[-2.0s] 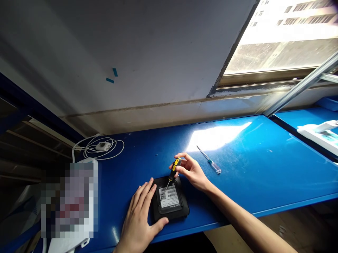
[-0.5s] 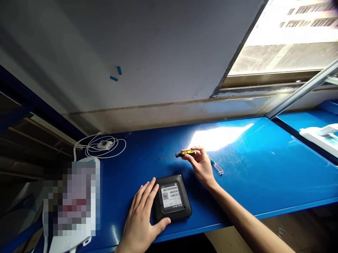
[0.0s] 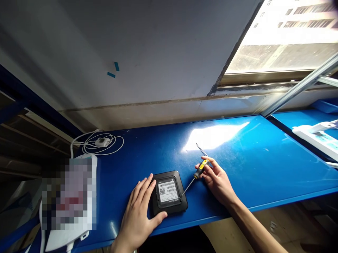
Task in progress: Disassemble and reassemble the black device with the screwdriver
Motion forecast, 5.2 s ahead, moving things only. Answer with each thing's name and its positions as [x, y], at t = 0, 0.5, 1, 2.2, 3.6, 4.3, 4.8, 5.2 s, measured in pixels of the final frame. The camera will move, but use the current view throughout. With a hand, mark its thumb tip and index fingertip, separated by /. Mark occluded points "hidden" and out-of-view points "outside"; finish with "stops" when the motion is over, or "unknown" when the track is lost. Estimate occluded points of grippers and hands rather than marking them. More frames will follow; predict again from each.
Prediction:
yellow and black screwdriver: [196, 174] [198, 179] [198, 179] [199, 170] [195, 167] [188, 157] [192, 139] [196, 142]
left hand: [160, 207]/[156, 180] [160, 205]/[155, 180] [161, 205]/[156, 180] [160, 205]/[155, 180] [160, 205]/[156, 181] [160, 203]/[158, 178] [166, 181]/[167, 162] [165, 180]/[166, 155]
right hand: [205, 164]/[201, 159] [206, 168]/[203, 161] [207, 169]/[203, 161] [211, 167]/[211, 162] [203, 165]/[203, 154] [194, 146]/[191, 139] [198, 130]/[197, 123] [200, 133]/[202, 127]

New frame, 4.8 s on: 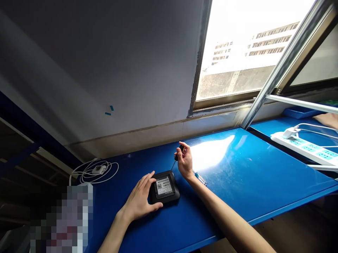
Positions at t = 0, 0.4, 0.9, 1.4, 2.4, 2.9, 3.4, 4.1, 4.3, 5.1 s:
yellow and black screwdriver: [176, 157] [180, 160] [180, 159] [180, 158] [168, 169] stops
left hand: [159, 204]/[158, 183] [158, 203]/[158, 175] stops
right hand: [179, 149]/[179, 142] [181, 151]/[184, 145] [184, 151]/[185, 145] [187, 150]/[185, 145] [168, 162]/[170, 155] [170, 161]/[169, 156] [172, 162]/[168, 156] [168, 163]/[170, 153] [172, 162]/[168, 155] [167, 163]/[168, 156]

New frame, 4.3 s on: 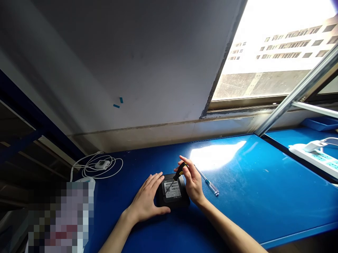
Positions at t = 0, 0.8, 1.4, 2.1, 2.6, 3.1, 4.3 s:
yellow and black screwdriver: [177, 175] [177, 174] [187, 172] stops
left hand: [169, 213]/[166, 177] [168, 212]/[165, 178] [163, 205]/[162, 176] stops
right hand: [184, 166]/[179, 158] [178, 167]/[178, 158] [185, 161]/[185, 154] [187, 161]/[188, 155] [190, 159]/[187, 156] [192, 159]/[187, 154] [189, 160]/[187, 155]

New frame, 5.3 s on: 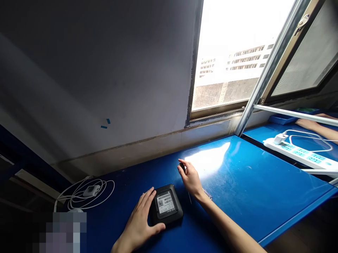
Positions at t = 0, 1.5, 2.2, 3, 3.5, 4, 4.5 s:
clear blue-handled screwdriver: [208, 194] [196, 194] [189, 196] [185, 196] [196, 198] [197, 201] [197, 188]
left hand: [161, 225]/[155, 192] [165, 226]/[157, 192] [166, 228]/[157, 191] [166, 228]/[157, 192] [166, 230]/[157, 193] [164, 228]/[156, 193] [162, 225]/[155, 193]

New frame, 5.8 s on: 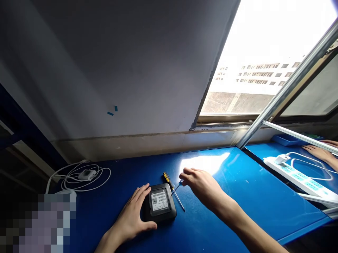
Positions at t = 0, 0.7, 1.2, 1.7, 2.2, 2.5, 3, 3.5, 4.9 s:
clear blue-handled screwdriver: [180, 184] [189, 196] [199, 187] stops
black device cover with label: [160, 202] [160, 202] [160, 202] [160, 202] [160, 202] [160, 202] [160, 202] [157, 213] [157, 225]
left hand: [154, 225]/[151, 189] [155, 223]/[151, 188] [157, 225]/[150, 186] [155, 230]/[152, 187] [153, 235]/[153, 190] [152, 237]/[151, 189] [153, 240]/[152, 189] [148, 242]/[153, 191] outside/[153, 197]
right hand: [182, 180]/[179, 183] [195, 195]/[192, 195] [197, 187]/[197, 182] [164, 187]/[166, 185] [162, 182]/[168, 185] [160, 177]/[168, 185] [160, 178]/[167, 187] [169, 249]/[163, 197] outside/[158, 205]

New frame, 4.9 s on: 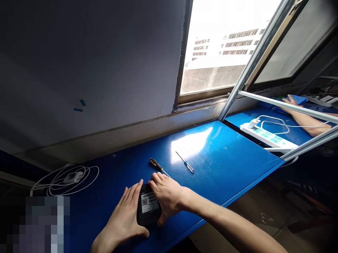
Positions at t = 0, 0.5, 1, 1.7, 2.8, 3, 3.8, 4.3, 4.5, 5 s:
yellow and black screwdriver: [160, 168] [160, 168] [160, 168] [160, 168] [160, 168] [160, 168] [160, 168] [177, 153] stops
black device cover with label: [149, 203] [159, 192] [159, 187] [144, 176] [153, 162] [151, 164] [152, 166] [145, 156] [151, 173] [159, 193]
black device base with green circuit board: hidden [131, 207] [125, 215] stops
left hand: [143, 231]/[144, 181] [122, 234]/[123, 189] [147, 215]/[148, 174] [144, 193]/[145, 158] [157, 174]/[147, 151] [151, 176]/[143, 154] [149, 179]/[143, 155] [142, 169]/[132, 148] [146, 189]/[136, 162] [153, 213]/[148, 179]
right hand: [161, 226]/[149, 187] [169, 215]/[158, 175] [167, 206]/[158, 172] [165, 175]/[165, 169] [159, 174]/[156, 161] [158, 176]/[156, 159] [159, 175]/[156, 158] [172, 150]/[174, 145] [173, 152]/[176, 147] [173, 154]/[176, 151]

